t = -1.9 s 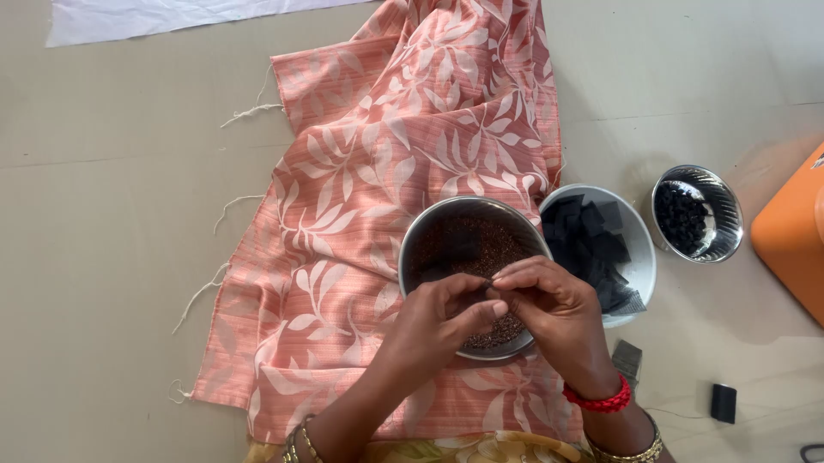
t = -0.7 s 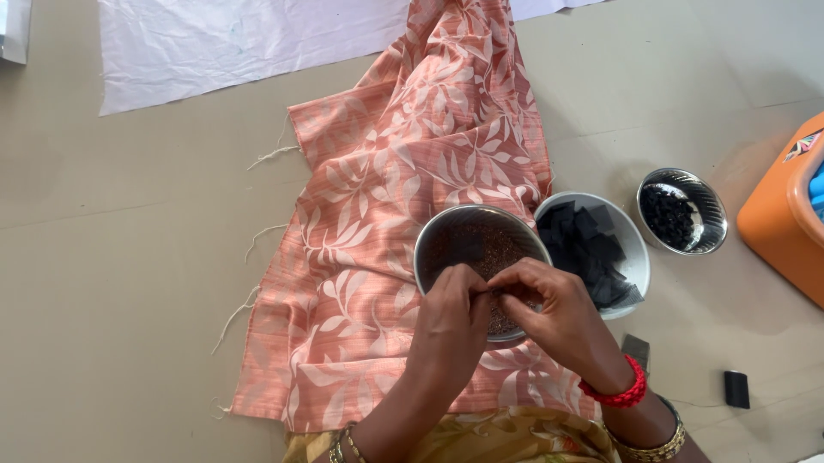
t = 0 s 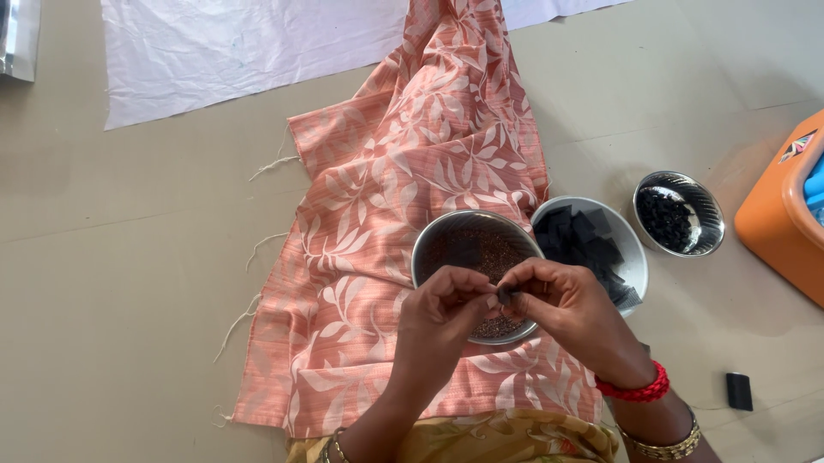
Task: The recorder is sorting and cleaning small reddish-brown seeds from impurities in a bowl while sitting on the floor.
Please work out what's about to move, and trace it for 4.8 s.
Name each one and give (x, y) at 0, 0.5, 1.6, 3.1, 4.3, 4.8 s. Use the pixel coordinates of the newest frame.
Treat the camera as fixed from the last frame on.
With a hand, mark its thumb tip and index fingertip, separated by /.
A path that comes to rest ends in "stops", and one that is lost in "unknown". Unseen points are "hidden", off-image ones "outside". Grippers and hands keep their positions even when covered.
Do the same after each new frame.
small black mesh piece: (505, 295) (503, 298) (493, 300) (492, 302) (491, 307) (493, 314)
left hand: (490, 299)/(487, 287) (492, 299)/(497, 288) (487, 302)/(489, 298) (484, 315)/(481, 306) (483, 318)/(480, 294) (478, 325)/(485, 319)
right hand: (511, 297)/(499, 290) (511, 301)/(496, 294) (498, 303)/(491, 299) (498, 312)/(493, 292) (499, 316)/(495, 298) (500, 321)/(496, 300)

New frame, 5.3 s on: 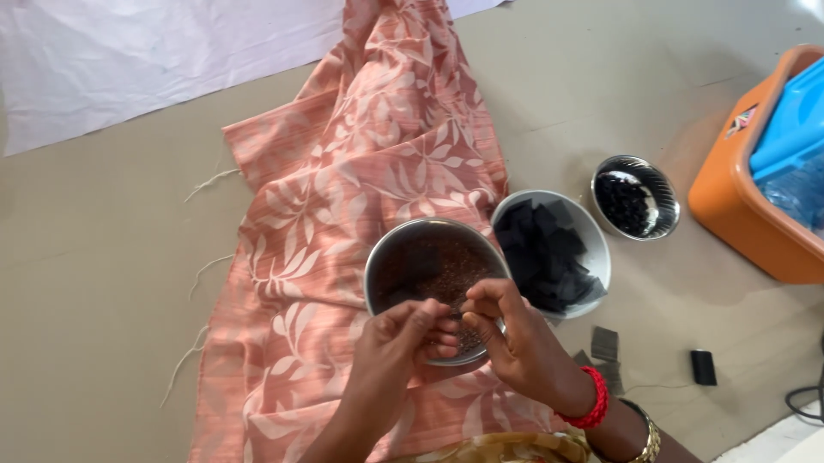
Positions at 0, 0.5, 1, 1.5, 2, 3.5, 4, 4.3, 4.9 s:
small black mesh piece: (421, 260) (421, 260) (421, 260) (421, 260) (428, 284) (444, 321) (446, 331) stops
left hand: (428, 306)/(448, 314) (460, 341)/(468, 335) (428, 314)/(426, 297) (407, 312)/(401, 286) (423, 296)/(404, 263) (433, 308)/(444, 302) (439, 311)/(451, 303) (442, 318)/(455, 313) (445, 328)/(457, 321)
right hand: (468, 322)/(473, 294) (474, 320)/(469, 304) (646, 212)/(654, 201) (442, 283)/(429, 256) (450, 283)/(445, 279) (476, 312)/(462, 301) (478, 316)/(466, 297) (481, 337)/(461, 318) (469, 334)/(460, 322)

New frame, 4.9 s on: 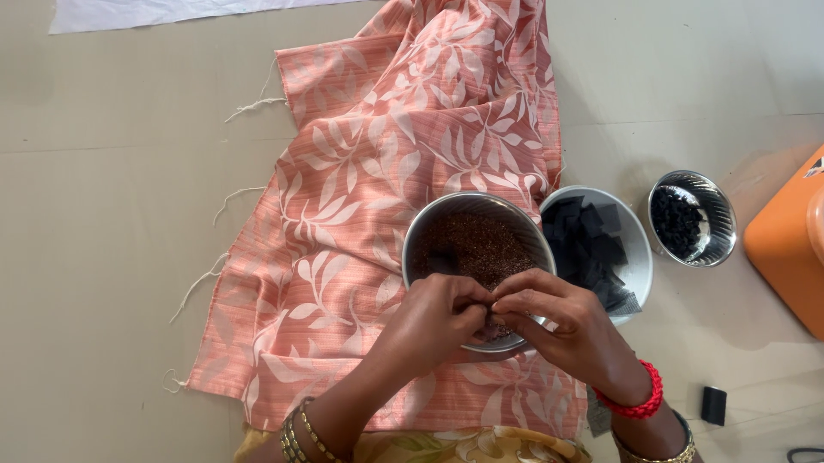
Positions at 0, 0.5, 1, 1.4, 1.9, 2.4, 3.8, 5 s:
small black mesh piece: (491, 316) (488, 302) (491, 304) (499, 297) (496, 298) (491, 292) (509, 301) (500, 298)
left hand: (479, 309)/(491, 304) (480, 290)/(483, 273) (474, 298)/(489, 295) (508, 314)/(502, 297) (486, 303)/(489, 293) (489, 293)/(480, 280) (496, 305)/(501, 294) (494, 302)/(496, 292)
right hand: (504, 320)/(497, 307) (511, 319)/(503, 300) (515, 310)/(511, 297) (519, 305)/(520, 290) (513, 309)/(507, 281) (504, 306)/(494, 288) (519, 304)/(507, 295) (515, 302)/(506, 292)

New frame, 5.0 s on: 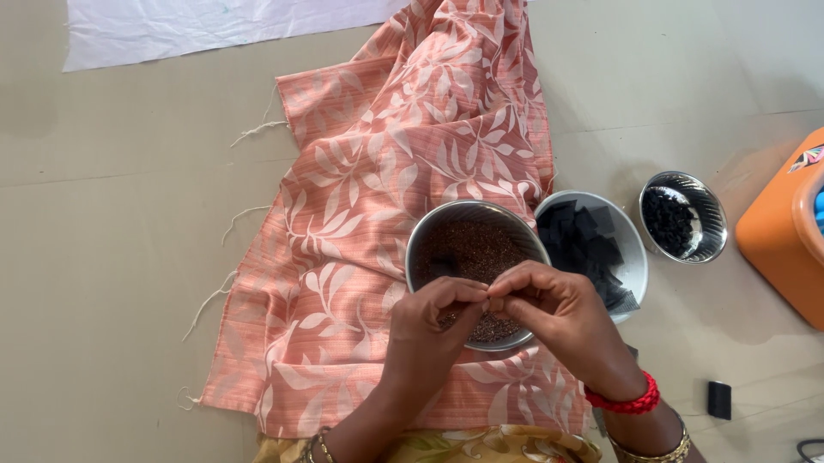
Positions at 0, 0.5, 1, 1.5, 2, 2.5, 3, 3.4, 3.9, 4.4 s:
left hand: (482, 307)/(484, 297) (473, 309)/(468, 289) (488, 319)/(480, 316) (479, 314)/(465, 297) (486, 324)/(479, 315) (473, 322)/(465, 307) (466, 312)/(452, 291) (469, 307)/(456, 296) (508, 344)/(504, 331) (460, 280)/(462, 268)
right hand: (504, 306)/(495, 297) (491, 325)/(483, 288) (505, 309)/(504, 299) (493, 335)/(476, 285) (496, 302)/(486, 282) (488, 326)/(479, 292) (491, 315)/(495, 258) (478, 350)/(464, 296) (523, 305)/(492, 281) (661, 214)/(673, 188)

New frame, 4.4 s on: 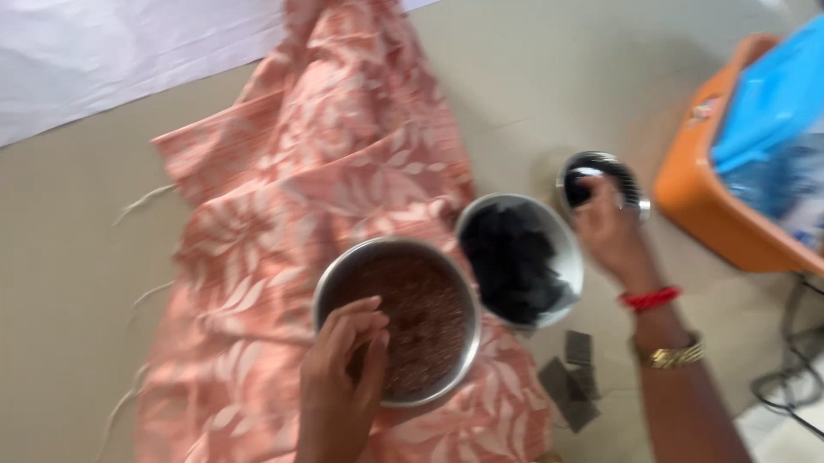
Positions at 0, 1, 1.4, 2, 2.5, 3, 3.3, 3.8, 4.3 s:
small black mesh piece: hidden hidden (405, 317) (405, 327) (400, 325) (414, 336) (413, 340) (417, 340) (417, 333)
left hand: (379, 337)/(379, 322) (390, 336)/(361, 305) (380, 329)/(389, 321) (388, 334)/(396, 324) (368, 332)/(378, 323) (385, 340)/(397, 323) stops
right hand: (582, 208)/(589, 180) (394, 316)/(390, 293) (410, 324)/(405, 306) (409, 330)/(401, 320) (420, 356)/(408, 347) (419, 342)/(408, 334) (416, 347)/(400, 330) (424, 349)/(404, 334) (414, 373)/(398, 340)

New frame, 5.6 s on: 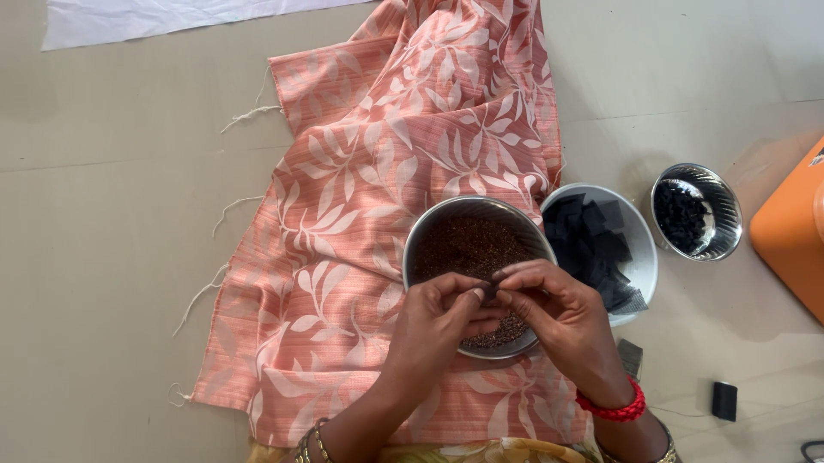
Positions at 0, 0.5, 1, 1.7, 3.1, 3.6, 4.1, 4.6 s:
small black mesh piece: (491, 292) (492, 307) (500, 309) (510, 317) (512, 319) (529, 332) (518, 333) (499, 332)
left hand: (476, 289)/(493, 291) (478, 296)/(488, 294) (494, 304)/(502, 300) (496, 325)/(503, 312) (513, 333)/(498, 266) (508, 337)/(514, 325) (505, 340)/(505, 333) (508, 335)/(495, 330)
right hand: (510, 297)/(505, 287) (516, 319)/(503, 299) (513, 315)/(504, 302) (518, 330)/(509, 298) (527, 325)/(511, 313) (540, 331)/(524, 322) (530, 334)/(512, 326) (513, 341)/(498, 330)

